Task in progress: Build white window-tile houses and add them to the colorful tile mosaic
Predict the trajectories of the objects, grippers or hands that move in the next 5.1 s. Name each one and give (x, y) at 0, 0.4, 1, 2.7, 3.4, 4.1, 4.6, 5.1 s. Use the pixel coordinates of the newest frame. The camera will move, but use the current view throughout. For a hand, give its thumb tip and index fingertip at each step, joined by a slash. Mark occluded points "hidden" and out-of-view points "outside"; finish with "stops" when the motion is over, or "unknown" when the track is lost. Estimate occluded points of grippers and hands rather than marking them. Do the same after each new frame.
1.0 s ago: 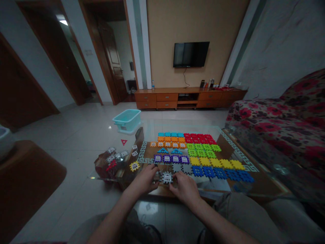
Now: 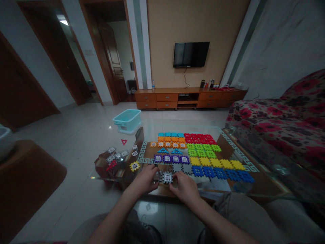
gray tile with white window: (123, 155) (123, 155) (123, 155) (123, 155) (123, 155) (125, 154) (140, 160) (168, 173)
white window insert: (110, 158) (110, 158) (110, 158) (110, 155) hidden hidden hidden (157, 173)
left hand: (157, 183)/(160, 175) (156, 184)/(160, 175) (156, 183)/(160, 175) (111, 154)/(108, 151) (126, 155)/(122, 153) (125, 156)/(123, 154) unknown
right hand: (172, 183)/(174, 180) (173, 184)/(173, 180) (172, 184)/(173, 180) (171, 183)/(174, 180) (171, 182)/(173, 180) (172, 182)/(173, 180) (172, 180)/(170, 178) (171, 174)/(173, 177)

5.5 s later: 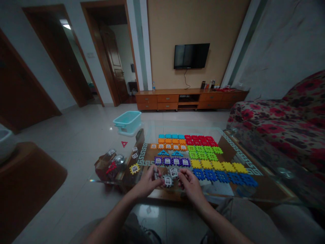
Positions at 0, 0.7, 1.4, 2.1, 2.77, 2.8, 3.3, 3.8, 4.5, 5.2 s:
gray tile with white window: (174, 172) (177, 172) (176, 172) (174, 172) (171, 176) (171, 176) (171, 177) (171, 182) stops
white window insert: (156, 173) (161, 174) (162, 172) (167, 173) (168, 175) (168, 175) hidden hidden hidden hidden
left hand: (165, 180)/(159, 175) (167, 177)/(163, 169) (164, 171)/(164, 166) (167, 174)/(168, 166) (168, 179)/(169, 166) (168, 179)/(169, 167) (168, 182)/(169, 172) (170, 184)/(169, 175) (170, 188)/(169, 176) (171, 189)/(172, 178)
right hand: (177, 172)/(178, 174) (181, 169)/(179, 171) (180, 170)/(180, 172) (177, 173)/(180, 175) (174, 176)/(175, 175) (174, 176)/(175, 175) (173, 180)/(174, 171) (174, 189)/(169, 172) (173, 190)/(169, 173) (174, 190)/(169, 175)

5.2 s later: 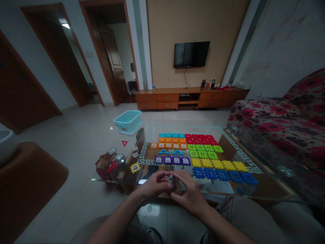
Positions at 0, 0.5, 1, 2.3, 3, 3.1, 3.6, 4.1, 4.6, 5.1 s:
gray tile with white window: (171, 180) (173, 180) (172, 181) (169, 174) (170, 172) (171, 172) (187, 175) (183, 182) stops
left hand: (171, 187)/(172, 176) (173, 185)/(172, 184) (170, 184)/(168, 187) (168, 172)/(165, 179) (168, 171)/(168, 174) (167, 170)/(169, 173) (171, 181)/(171, 181) (177, 199)/(180, 195) (176, 199)/(175, 199) (175, 200)/(174, 201)
right hand: (174, 188)/(169, 174) (179, 186)/(172, 173) (177, 186)/(171, 174) (175, 181)/(175, 179) (176, 178)/(176, 177) (177, 178)/(177, 176) (193, 182)/(194, 179) (188, 189)/(188, 187) stops

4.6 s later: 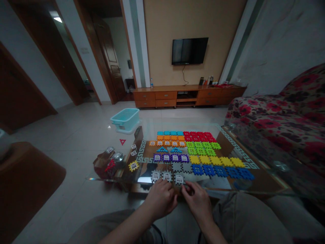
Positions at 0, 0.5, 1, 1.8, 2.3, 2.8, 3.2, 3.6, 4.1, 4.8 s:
left hand: (174, 196)/(174, 196) (174, 197)/(172, 198) (171, 190)/(169, 194) (171, 191)/(169, 194) (172, 191)/(169, 195) (171, 192)/(169, 195) (171, 192)/(169, 195) (171, 192)/(169, 195) (164, 179)/(162, 183) (120, 157)/(116, 151)
right hand: (185, 186)/(185, 184) (184, 185)/(184, 183) (184, 185)/(185, 183) (184, 185)/(185, 183) (184, 185)/(185, 183) (184, 185)/(185, 183) (184, 184)/(185, 183) (184, 185)/(185, 183) (184, 184)/(186, 183) (183, 183)/(187, 190)

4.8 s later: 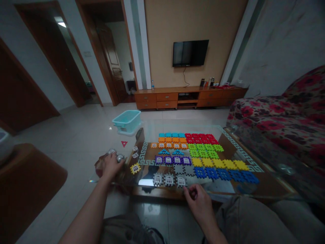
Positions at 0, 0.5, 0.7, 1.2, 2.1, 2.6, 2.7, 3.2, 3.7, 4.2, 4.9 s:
gray tile with white window: (120, 158) (121, 157) (127, 151) (166, 169) (177, 178) (178, 177) (177, 178) (178, 178) (178, 178) (177, 178) (179, 175)
white window insert: (112, 151) (112, 151) (112, 151) (112, 151) (112, 151) (112, 151) (112, 151) (113, 153) (118, 151) (139, 152) hidden
left hand: (122, 159)/(118, 154) (123, 158)/(121, 152) (130, 154)/(129, 148) (167, 169)/(168, 163) (149, 159)/(149, 154) (120, 158)/(116, 153) (121, 158)/(116, 153) (119, 156)/(115, 153) (120, 156)/(118, 148) (144, 155)/(142, 152) (168, 172)/(173, 168)
right hand: (185, 187)/(190, 194) (186, 188)/(191, 194) (189, 187)/(193, 190) (182, 182)/(177, 171) (181, 187)/(176, 171) (181, 187)/(176, 170) (181, 188)/(175, 171) (181, 188)/(175, 171) (181, 188)/(175, 171) (181, 187)/(175, 170) (181, 185)/(177, 168)

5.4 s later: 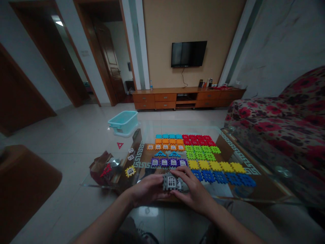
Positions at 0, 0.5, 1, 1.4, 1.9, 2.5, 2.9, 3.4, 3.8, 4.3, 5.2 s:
gray tile with white window: (172, 182) (171, 185) (171, 188) (172, 189) (172, 188) (173, 187) (173, 187) (172, 185) (172, 186) (172, 184) (169, 184)
left hand: (164, 179)/(171, 178) (166, 187)/(174, 179) (168, 190)/(170, 180) (169, 190)/(170, 182) (169, 190)/(171, 182) (171, 194)/(175, 193) (171, 193)/(174, 193) (167, 193)/(174, 190) (167, 195)/(176, 192) (168, 191)/(174, 189) (172, 183)/(166, 188)
right hand: (176, 190)/(171, 172) (177, 193)/(171, 175) (179, 196)/(169, 178) (177, 198)/(169, 177) (178, 197)/(170, 179) (178, 194)/(172, 176) (179, 195)/(172, 175) (179, 193)/(173, 177) (180, 194)/(172, 176) (179, 191)/(174, 176) (175, 192)/(172, 180)

